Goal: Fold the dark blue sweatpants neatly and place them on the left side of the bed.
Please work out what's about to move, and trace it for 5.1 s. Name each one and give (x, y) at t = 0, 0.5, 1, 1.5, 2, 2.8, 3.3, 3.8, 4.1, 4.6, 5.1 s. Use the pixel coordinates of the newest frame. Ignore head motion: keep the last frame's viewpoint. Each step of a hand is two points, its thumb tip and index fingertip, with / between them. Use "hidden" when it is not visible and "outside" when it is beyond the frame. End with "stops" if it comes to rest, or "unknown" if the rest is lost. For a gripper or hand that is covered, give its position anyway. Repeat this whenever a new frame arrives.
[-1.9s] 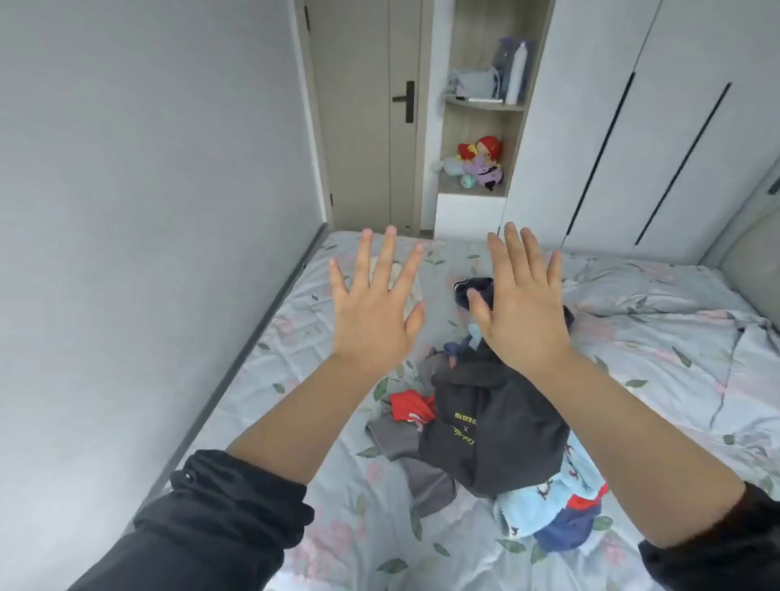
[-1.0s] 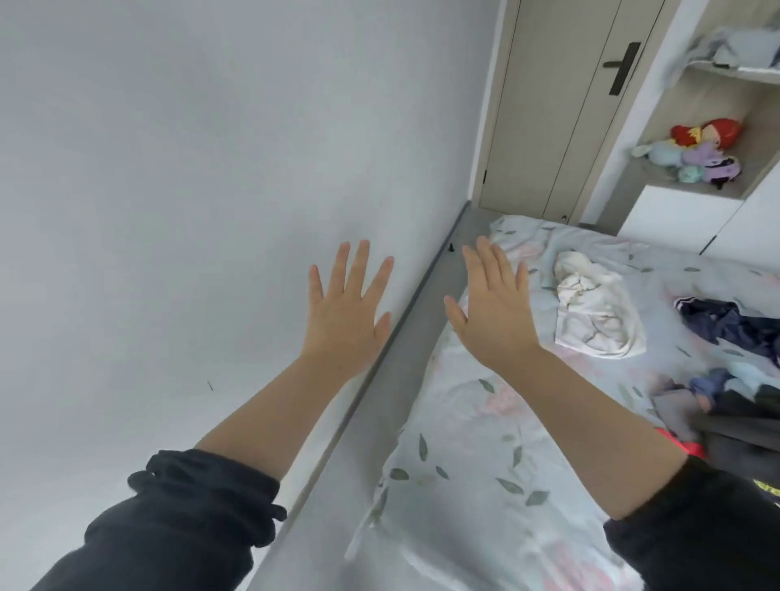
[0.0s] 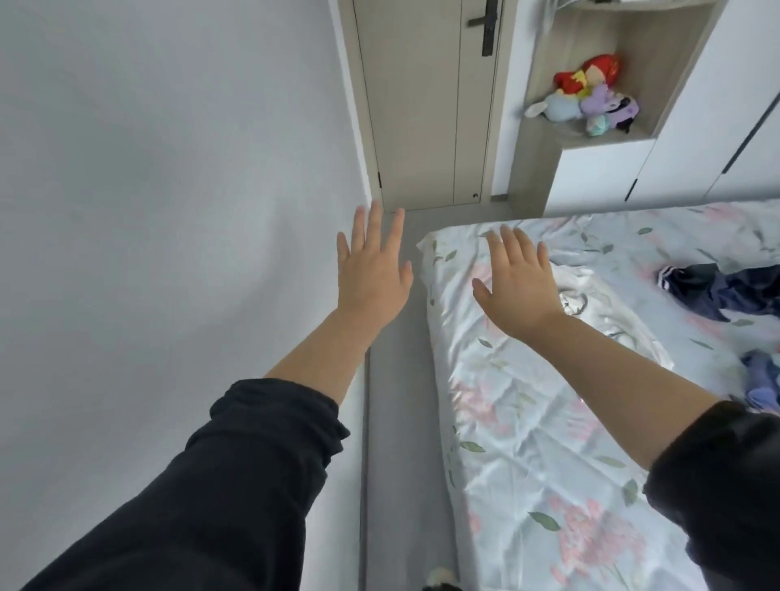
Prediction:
dark blue sweatpants with white stripes: (737, 290) (737, 290) (737, 290) (737, 290) (737, 290) (737, 290) (737, 290) (753, 277) (750, 208) (700, 148) (551, 155)
left hand: (404, 262)/(396, 211) (442, 165)/(450, 134) (490, 136)/(500, 111) (481, 94)/(494, 77) (544, 74)/(562, 54) (682, 146)/(714, 142) (679, 245)/(717, 253) (681, 262)/(685, 274) (685, 205)/(682, 210) (656, 155)/(655, 153) (562, 163)/(561, 166)
right hand: (475, 278)/(493, 232) (481, 162)/(500, 133) (520, 130)/(544, 112) (505, 96)/(525, 87) (557, 84)/(582, 71) (679, 160)/(705, 167) (682, 230)/(701, 244) (655, 244)/(669, 260) (661, 203)/(685, 225) (648, 139)/(656, 140) (525, 126)/(527, 127)

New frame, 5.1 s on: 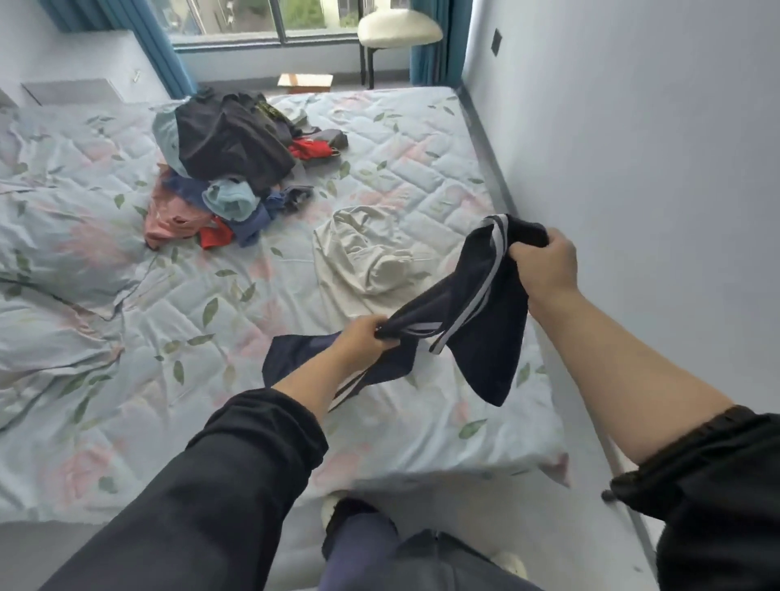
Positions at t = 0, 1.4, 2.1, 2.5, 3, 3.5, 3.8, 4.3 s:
dark blue sweatpants with white stripes: (424, 323) (757, 323) (738, 279) (645, 198) (533, 84) (417, 36) (394, 12) (389, 10)
left hand: (395, 341)/(397, 336) outside outside (711, 61)/(704, 81) outside outside outside outside
right hand: (512, 252)/(510, 238) outside outside (721, 101)/(731, 110) outside outside outside outside

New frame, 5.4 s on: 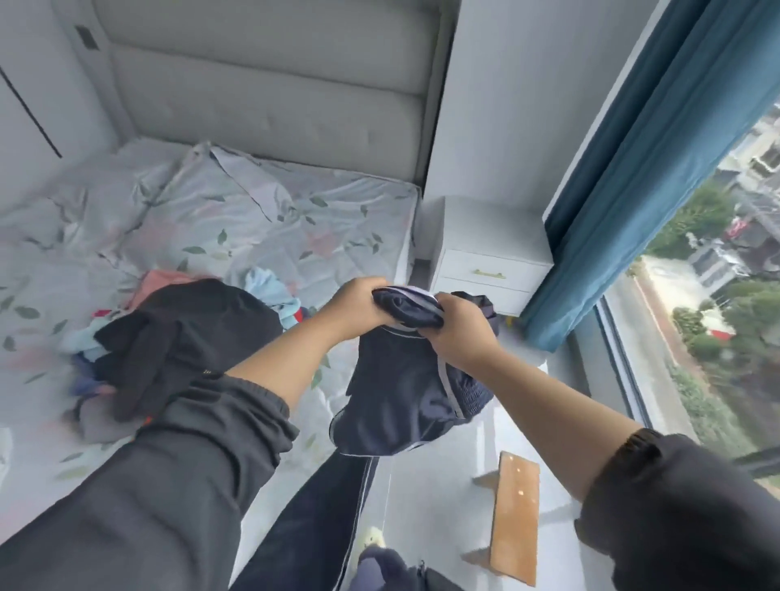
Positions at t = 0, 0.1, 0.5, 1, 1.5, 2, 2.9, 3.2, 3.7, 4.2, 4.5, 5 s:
dark blue sweatpants with white stripes: (392, 402) (377, 359) (326, 288) (281, 334) (230, 545) (241, 556) (266, 541) (282, 532) (335, 515) (375, 520) (424, 553) outside
left hand: (394, 316)/(391, 312) (377, 287)/(376, 281) (307, 225)/(306, 219) (212, 296)/(225, 304) (110, 559)/(44, 589) (206, 570)/(176, 577) (328, 540)/(276, 536) (317, 547)/(295, 535) (307, 544)/(312, 539) outside/(248, 588) outside outside
right hand: (424, 324)/(432, 318) (406, 292)/(415, 287) (328, 224)/(332, 218) (242, 288)/(239, 281) (157, 487)/(131, 471) (225, 542)/(199, 547) (283, 490)/(272, 503) (310, 490)/(302, 488) (339, 497)/(343, 487) (326, 517)/(321, 518) (372, 527)/(342, 557) outside

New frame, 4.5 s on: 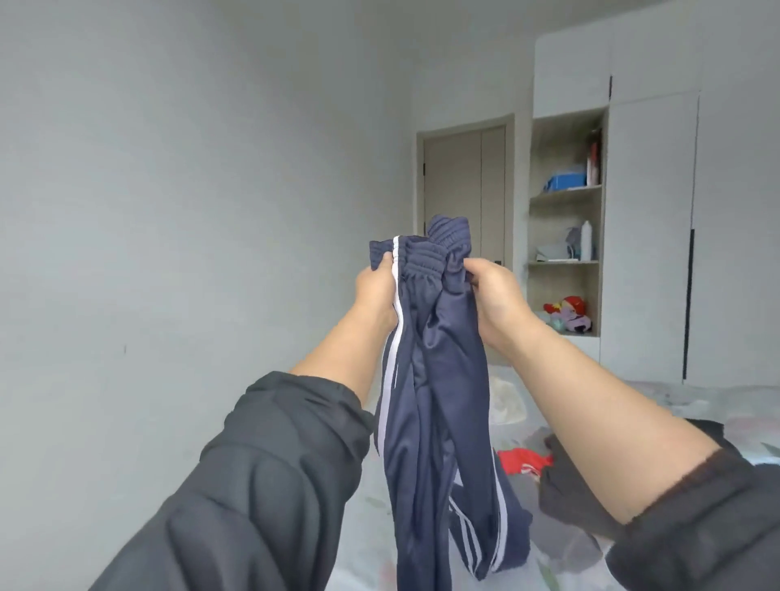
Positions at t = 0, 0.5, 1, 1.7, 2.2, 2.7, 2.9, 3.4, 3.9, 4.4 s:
dark blue sweatpants with white stripes: (439, 396) (370, 337) (361, 325) (175, 335) (296, 410) (415, 524) (432, 520) (442, 554) (460, 553) (452, 565)
left hand: (393, 254)/(403, 262) (365, 167)/(388, 161) (280, 164)/(272, 160) (111, 175)/(110, 176) (226, 225)/(233, 239) (333, 315)/(336, 330) (352, 350)/(340, 364) (377, 426)/(366, 429) (425, 466)/(413, 446) (425, 510)/(421, 496)
right hand: (453, 269)/(440, 274) (386, 176)/(389, 160) (405, 181)/(408, 163) (162, 96)/(141, 107) (387, 217)/(381, 220) (499, 349)/(484, 353) (494, 361)/(482, 375) (495, 432)/(510, 449) (470, 474)/(479, 448) (485, 529)/(490, 507)

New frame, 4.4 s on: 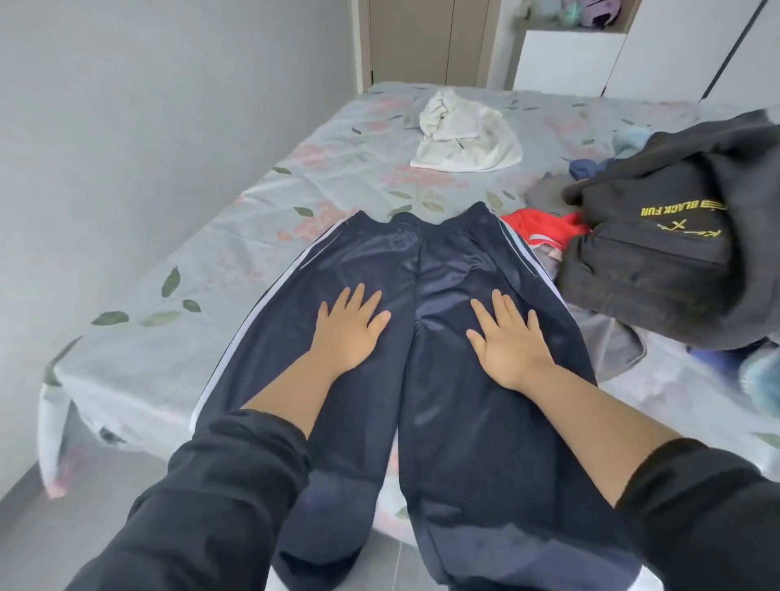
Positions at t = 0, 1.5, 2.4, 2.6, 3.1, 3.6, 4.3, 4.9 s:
dark blue sweatpants with white stripes: (420, 372) (456, 384) (423, 371) (423, 371) (426, 373) (527, 440) (519, 433) (533, 428)
left hand: (381, 312)/(375, 289) (504, 481)/(496, 423) (318, 443)/(328, 403) (254, 432)/(206, 402) (242, 427)/(225, 447) (557, 436)/(582, 425) (443, 422)/(409, 364) (461, 429)/(409, 369)
right hand: (471, 328)/(477, 297) (694, 484)/(718, 486) (463, 445)/(465, 399) (463, 442)/(468, 395) (461, 438)/(465, 396) (649, 426)/(626, 418) (602, 454)/(617, 469) (630, 435)/(631, 438)

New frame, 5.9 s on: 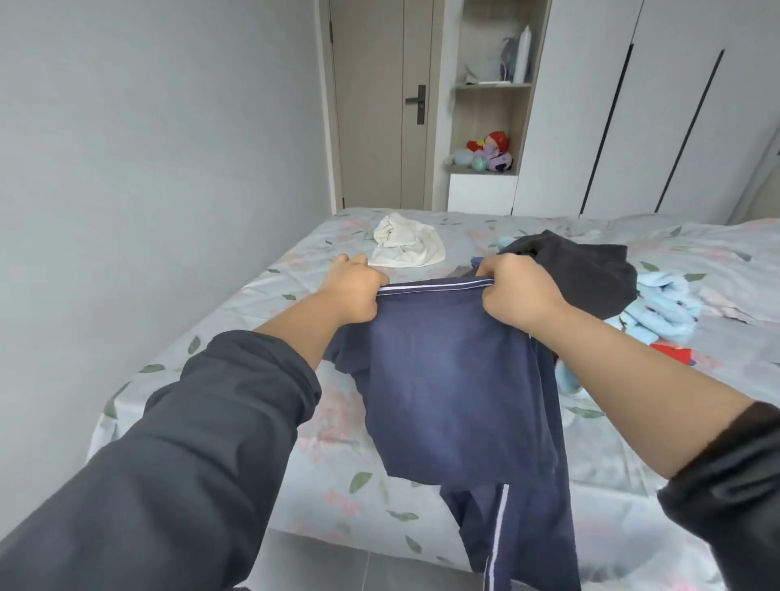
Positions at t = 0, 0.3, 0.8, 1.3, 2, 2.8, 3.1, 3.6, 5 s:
dark blue sweatpants with white stripes: (463, 384) (430, 350) (399, 360) (373, 392) (352, 412) (370, 411) (375, 404) (373, 405) (402, 413)
left hand: (364, 297)/(374, 299) (315, 261)/(317, 265) (209, 354)/(226, 353) (382, 402)/(374, 378) (420, 401)/(414, 380) (434, 407)/(435, 385) (437, 411)/(435, 380) (436, 411)/(435, 378) (542, 433)/(558, 429)
right hand: (502, 290)/(482, 289) (484, 237)/(477, 237) (438, 265)/(428, 270) (429, 394)/(445, 374) (536, 365)/(534, 367) (666, 416)/(679, 394) (569, 440)/(574, 423) (606, 454)/(584, 442) (635, 437)/(644, 425)

